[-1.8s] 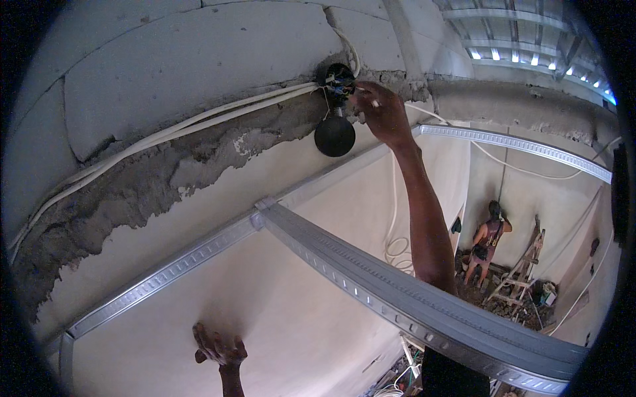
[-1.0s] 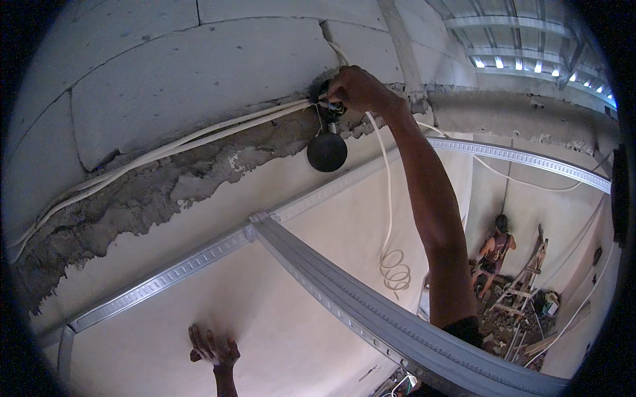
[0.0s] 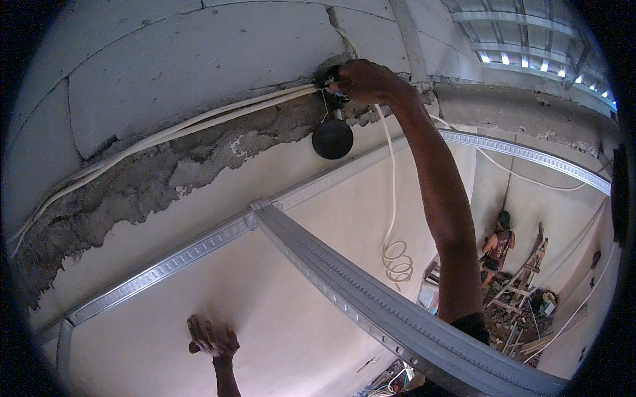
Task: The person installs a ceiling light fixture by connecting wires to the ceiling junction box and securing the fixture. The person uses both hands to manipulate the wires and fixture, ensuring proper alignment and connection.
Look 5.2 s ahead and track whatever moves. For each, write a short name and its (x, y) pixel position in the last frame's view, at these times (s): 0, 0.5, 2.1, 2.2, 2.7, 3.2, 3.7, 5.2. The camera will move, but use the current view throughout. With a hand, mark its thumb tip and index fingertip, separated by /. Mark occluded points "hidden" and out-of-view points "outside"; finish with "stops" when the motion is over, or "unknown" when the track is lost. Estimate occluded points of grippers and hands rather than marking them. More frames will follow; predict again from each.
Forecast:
right hand: (332, 86)/(349, 87) (343, 84)/(358, 82) (347, 84)/(367, 94) (349, 84)/(372, 92) (349, 83)/(373, 93) (352, 73)/(369, 87) (349, 75)/(367, 86) (348, 81)/(364, 81)

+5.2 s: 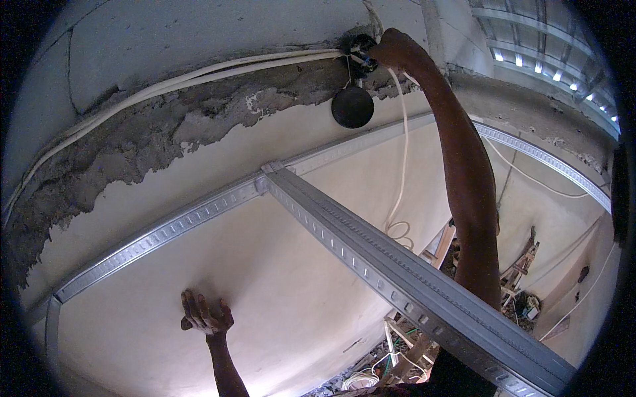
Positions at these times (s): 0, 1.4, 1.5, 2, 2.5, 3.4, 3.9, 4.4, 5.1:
right hand: (370, 52)/(386, 55) (383, 64)/(382, 56) (377, 63)/(375, 57) (380, 70)/(379, 67) (378, 68)/(378, 66) (374, 62)/(373, 52) (378, 68)/(382, 62) (382, 60)/(383, 56) (379, 71)/(383, 64)

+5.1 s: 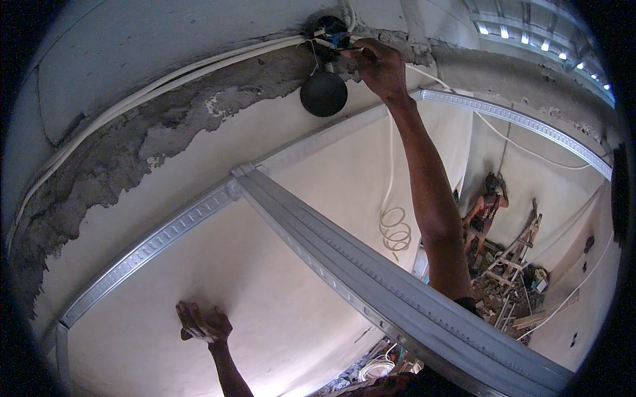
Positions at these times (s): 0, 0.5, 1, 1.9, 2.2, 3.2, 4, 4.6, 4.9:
right hand: (350, 53)/(354, 45) (352, 30)/(347, 25) (344, 29)/(344, 24) (350, 41)/(349, 31) (347, 38)/(347, 27) (352, 32)/(354, 27) (341, 46)/(351, 58) (348, 47)/(344, 57) (351, 55)/(346, 48)

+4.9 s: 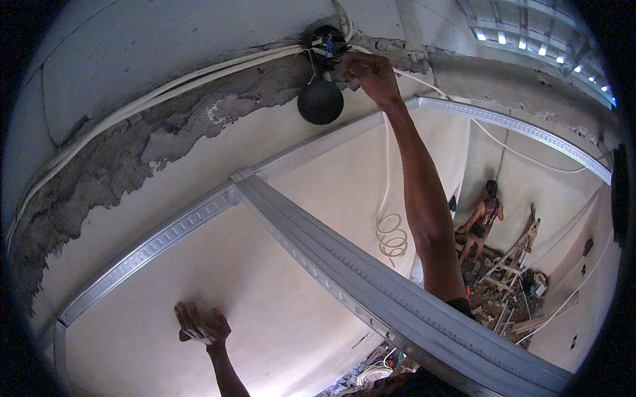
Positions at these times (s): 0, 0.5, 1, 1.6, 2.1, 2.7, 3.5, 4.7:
right hand: (347, 64)/(342, 57) (350, 43)/(344, 36) (343, 41)/(341, 34) (327, 50)/(329, 46) (315, 52)/(324, 45) (345, 55)/(343, 57) (326, 73)/(327, 67) (340, 59)/(336, 64)

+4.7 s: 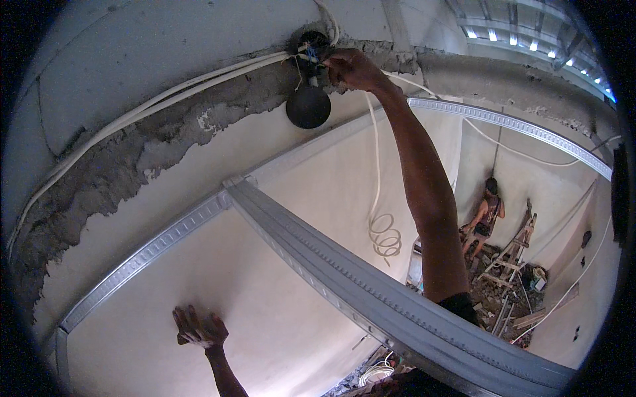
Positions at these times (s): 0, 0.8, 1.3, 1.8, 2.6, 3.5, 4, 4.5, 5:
right hand: (328, 64)/(324, 68) (337, 68)/(336, 63) (325, 54)/(330, 53) (338, 61)/(327, 58) (333, 69)/(327, 63) (324, 53)/(330, 56) (330, 59)/(332, 62) (317, 61)/(326, 51) (322, 50)/(325, 46)

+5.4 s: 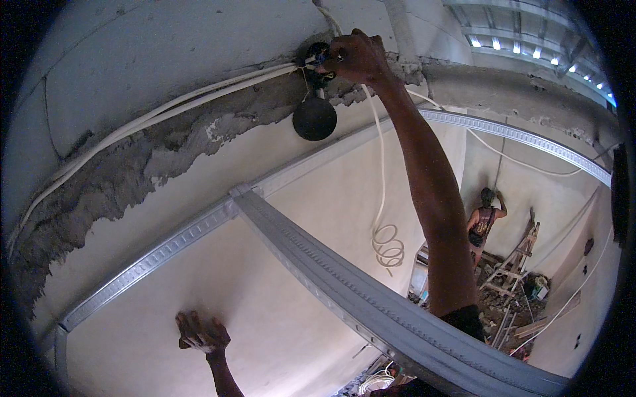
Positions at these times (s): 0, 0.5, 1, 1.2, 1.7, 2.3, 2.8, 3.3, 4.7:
left hand: (213, 319)/(192, 312) (214, 321)/(191, 313) (215, 320)/(193, 312) (215, 320)/(193, 312) (213, 321)/(192, 314) (213, 315)/(194, 307) (237, 305)/(224, 294) (232, 306)/(222, 296) (217, 319)/(199, 310)
right hand: (325, 65)/(339, 56) (341, 56)/(343, 51) (323, 49)/(324, 45) (325, 49)/(325, 46) (333, 55)/(328, 52) (333, 56)/(333, 52) (283, 81)/(271, 73) (268, 103)/(258, 94) (320, 52)/(340, 59)

